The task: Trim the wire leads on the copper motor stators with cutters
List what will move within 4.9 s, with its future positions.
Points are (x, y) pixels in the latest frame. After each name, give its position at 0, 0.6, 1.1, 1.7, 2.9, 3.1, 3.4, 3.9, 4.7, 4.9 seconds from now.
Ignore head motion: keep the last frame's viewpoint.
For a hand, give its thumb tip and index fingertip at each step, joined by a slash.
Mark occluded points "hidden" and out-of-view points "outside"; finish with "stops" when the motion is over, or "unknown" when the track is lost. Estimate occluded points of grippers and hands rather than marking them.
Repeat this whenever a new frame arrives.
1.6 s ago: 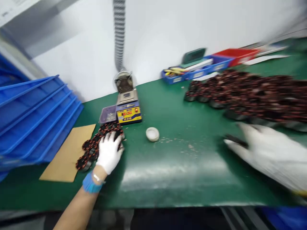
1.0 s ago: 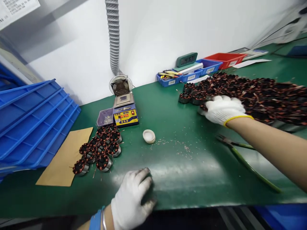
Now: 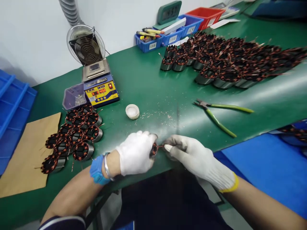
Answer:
copper-wound motor stator: (153, 150) (156, 147) (157, 149) (156, 149) (156, 151) (157, 156) (160, 153) (161, 172) (153, 166) (159, 159)
left hand: (154, 158)/(153, 143) (156, 146)/(158, 148) (155, 145)/(158, 150) (155, 147)/(156, 150) (165, 165)/(159, 159) (164, 167)/(157, 162) (162, 152)/(157, 137) (169, 184)/(162, 173) (156, 170)/(152, 162) (163, 161)/(155, 146)
right hand: (164, 147)/(166, 150) (160, 148)/(164, 149) (162, 139)/(167, 156) (161, 153)/(167, 157) (176, 156)/(175, 160) (181, 161)/(178, 160) (179, 145)/(176, 158) (193, 184)/(183, 175) (185, 166)/(176, 160) (180, 155)/(177, 159)

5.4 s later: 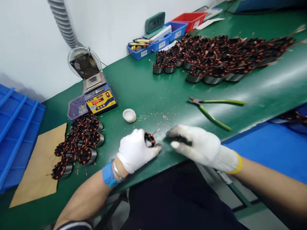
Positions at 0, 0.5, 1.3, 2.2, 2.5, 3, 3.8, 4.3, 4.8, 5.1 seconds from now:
copper-wound motor stator: (149, 141) (148, 146) (151, 151) (150, 147) stops
left hand: (157, 146)/(145, 141) (148, 150)/(150, 139) (152, 147)/(156, 146) (151, 144)/(153, 146) stops
right hand: (172, 142)/(166, 136) (161, 152)/(160, 153) (166, 152)/(161, 142) (159, 141)/(158, 143) (158, 140)/(158, 140) (165, 142)/(160, 138) (165, 140)/(156, 140) (163, 142)/(160, 141) (160, 141)/(163, 147) (164, 142)/(158, 142)

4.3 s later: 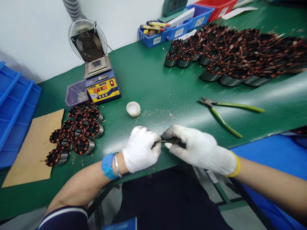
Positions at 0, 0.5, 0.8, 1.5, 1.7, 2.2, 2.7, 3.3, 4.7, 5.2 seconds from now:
copper-wound motor stator: (155, 145) (155, 145) (154, 144) (155, 145) (154, 143) (148, 148) (154, 147) stops
left hand: (156, 141)/(157, 147) (157, 142)/(156, 147) (156, 140)/(156, 145) (156, 141)/(156, 147) (155, 140)/(156, 143) (148, 147)/(152, 132) (157, 144)/(159, 148) (157, 143)/(157, 146) (157, 144)/(158, 149) (157, 144)/(158, 149)
right hand: (167, 141)/(163, 139) (164, 139)/(166, 146) (168, 141)/(161, 140) (162, 139)/(167, 148) (168, 145)/(171, 148) (161, 155)/(162, 159) (169, 141)/(167, 144) (169, 152)/(164, 146) (169, 147)/(161, 144) (170, 147)/(161, 143)

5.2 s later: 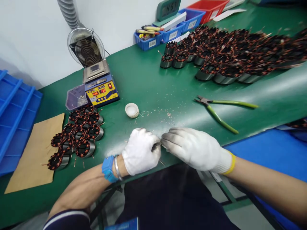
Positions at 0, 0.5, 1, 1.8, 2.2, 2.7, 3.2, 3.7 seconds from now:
right hand: (169, 146)/(160, 143) (170, 142)/(163, 143) (164, 146)/(168, 153) (165, 146)/(164, 148) (169, 148)/(162, 144) (169, 147)/(161, 144) (167, 146)/(163, 145) (166, 145)/(164, 148)

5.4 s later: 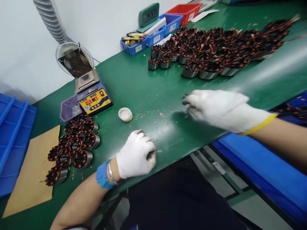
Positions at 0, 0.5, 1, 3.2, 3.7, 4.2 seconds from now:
green-handled cutters: hidden (203, 106) (210, 110) (177, 153) (176, 152) (174, 152)
copper-wound motor stator: (151, 154) (151, 148) (150, 146) (151, 151) (151, 153) (151, 153)
left hand: (151, 150)/(152, 155) (154, 145)/(155, 147) (153, 143)/(154, 146) (154, 145)/(153, 150) (155, 148)/(155, 153) (155, 148)/(155, 154)
right hand: (184, 110)/(184, 107) (207, 116)/(214, 108) (198, 133)/(186, 129) (174, 168)/(160, 151) unknown

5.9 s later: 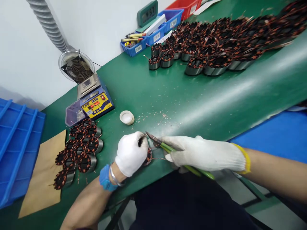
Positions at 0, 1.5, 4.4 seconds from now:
green-handled cutters: (167, 148) (172, 152) (185, 108)
copper-wound motor stator: (146, 156) (145, 146) (104, 137)
left hand: (142, 139)/(144, 139) (146, 144)/(152, 147) (103, 156)/(103, 143)
right hand: (165, 158)/(156, 149) (173, 167)/(164, 159) (165, 157)/(160, 158)

